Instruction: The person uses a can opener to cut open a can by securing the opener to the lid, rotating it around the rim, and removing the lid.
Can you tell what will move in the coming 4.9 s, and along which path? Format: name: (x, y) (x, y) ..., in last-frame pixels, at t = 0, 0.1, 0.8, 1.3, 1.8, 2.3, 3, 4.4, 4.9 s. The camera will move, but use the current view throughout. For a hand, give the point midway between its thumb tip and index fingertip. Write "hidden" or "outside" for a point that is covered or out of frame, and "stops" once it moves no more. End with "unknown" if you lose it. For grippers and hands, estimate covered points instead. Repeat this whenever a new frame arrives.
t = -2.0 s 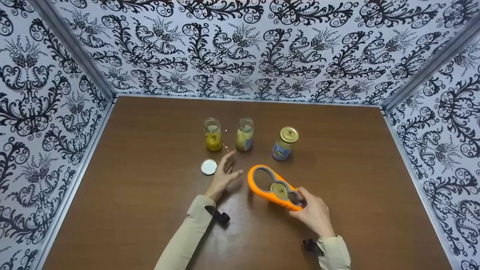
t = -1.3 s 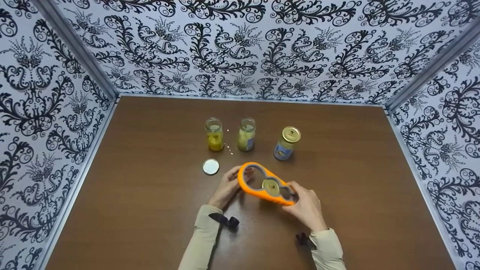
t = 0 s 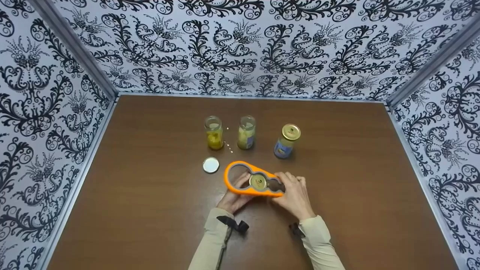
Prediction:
orange jar opener: (254, 180) (253, 180) (266, 175) (276, 175) (281, 175) (283, 174) (284, 174) (319, 177) (320, 180)
gold jar lid with white underside: (258, 181) (257, 182) (255, 177) (252, 173) (249, 169) (245, 160) (249, 164) (245, 164) (245, 164)
left hand: (256, 174) (255, 174) (253, 173) (253, 172) (254, 169) (254, 164) (255, 168) (274, 151) (285, 144)
right hand: (274, 189) (274, 190) (284, 188) (294, 190) (298, 190) (300, 190) (301, 191) (331, 196) (332, 199)

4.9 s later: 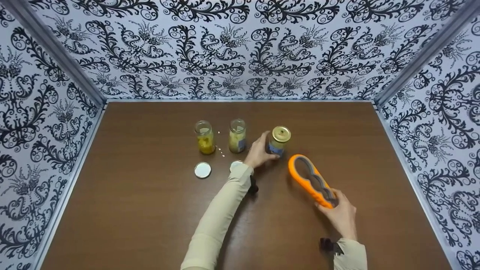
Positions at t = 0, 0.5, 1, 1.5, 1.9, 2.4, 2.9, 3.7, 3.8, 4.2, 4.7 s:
orange jar opener: (312, 181) (316, 183) (314, 184) (318, 178) (322, 173) (314, 165) (296, 160) (272, 166) (271, 166) (269, 165) (268, 166)
glass jar with blue label: (277, 146) (278, 145) (278, 147) (278, 152) (277, 157) (275, 163) (274, 168) (270, 179) (269, 180) (266, 179) (264, 180)
gold jar lid with white underside: (281, 134) (282, 133) (282, 136) (281, 141) (281, 147) (279, 153) (278, 157) (276, 167) (275, 168) (271, 166) (270, 168)
left hand: (276, 146) (281, 148) (281, 151) (281, 156) (281, 160) (280, 165) (279, 173) (276, 182) (275, 182) (272, 180) (269, 183)
right hand: (324, 199) (329, 201) (327, 202) (329, 196) (333, 193) (328, 185) (316, 176) (296, 176) (295, 176) (296, 179) (295, 181)

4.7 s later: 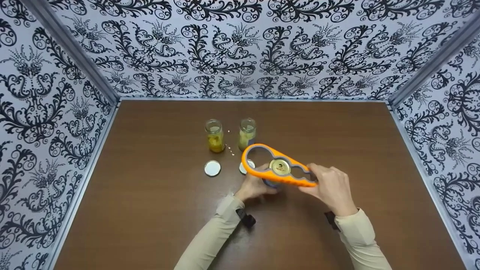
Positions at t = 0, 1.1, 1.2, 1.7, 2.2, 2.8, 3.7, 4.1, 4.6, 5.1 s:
orange jar opener: (277, 166) (279, 185) (281, 185) (293, 172) (314, 163) (326, 166) (328, 163) (328, 165) (324, 169) (320, 173)
glass jar with blue label: (274, 180) (271, 189) (271, 189) (275, 180) (275, 167) (280, 156) (286, 139) stops
gold jar lid with white underside: (280, 167) (282, 183) (284, 184) (296, 173) (316, 163) (327, 167) (330, 164) (329, 165) (325, 170) (321, 174)
left hand: (279, 183) (280, 197) (279, 196) (279, 188) (278, 174) (283, 163) (289, 147) (290, 144) (284, 143) (282, 146)
right hand: (306, 181) (308, 183) (307, 182) (319, 182) (335, 185) (340, 190) (344, 188) (344, 190) (340, 193) (337, 196)

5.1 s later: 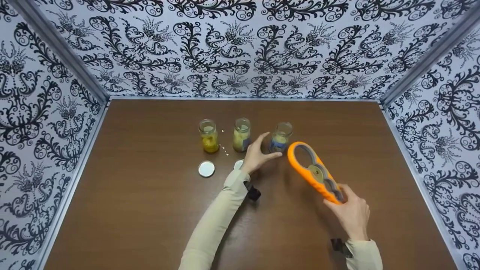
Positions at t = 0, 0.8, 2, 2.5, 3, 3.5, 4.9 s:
orange jar opener: (314, 173) (299, 178) (281, 178) (282, 178) (294, 178) (307, 182) (318, 192)
gold jar lid with white underside: (316, 174) (301, 179) (283, 179) (282, 179) hidden hidden (285, 172)
left hand: (277, 145) (274, 165) (280, 171) (280, 173) (288, 186) (290, 183) (288, 176)
right hand: (331, 195) (319, 198) (302, 195) (304, 193) (315, 196) (327, 203) (335, 213)

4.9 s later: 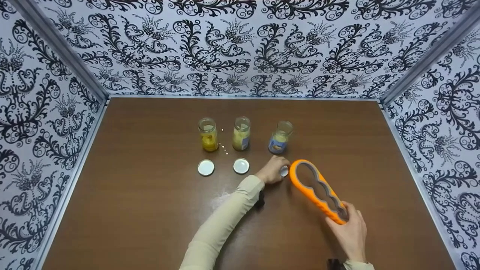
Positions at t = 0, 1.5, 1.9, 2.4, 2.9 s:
orange jar opener: (318, 191) (300, 199) (284, 201) (262, 203) hidden
left hand: (288, 174) (266, 169) (245, 173) (226, 175) unknown
right hand: (335, 212) (323, 213) (308, 211) (285, 209) unknown

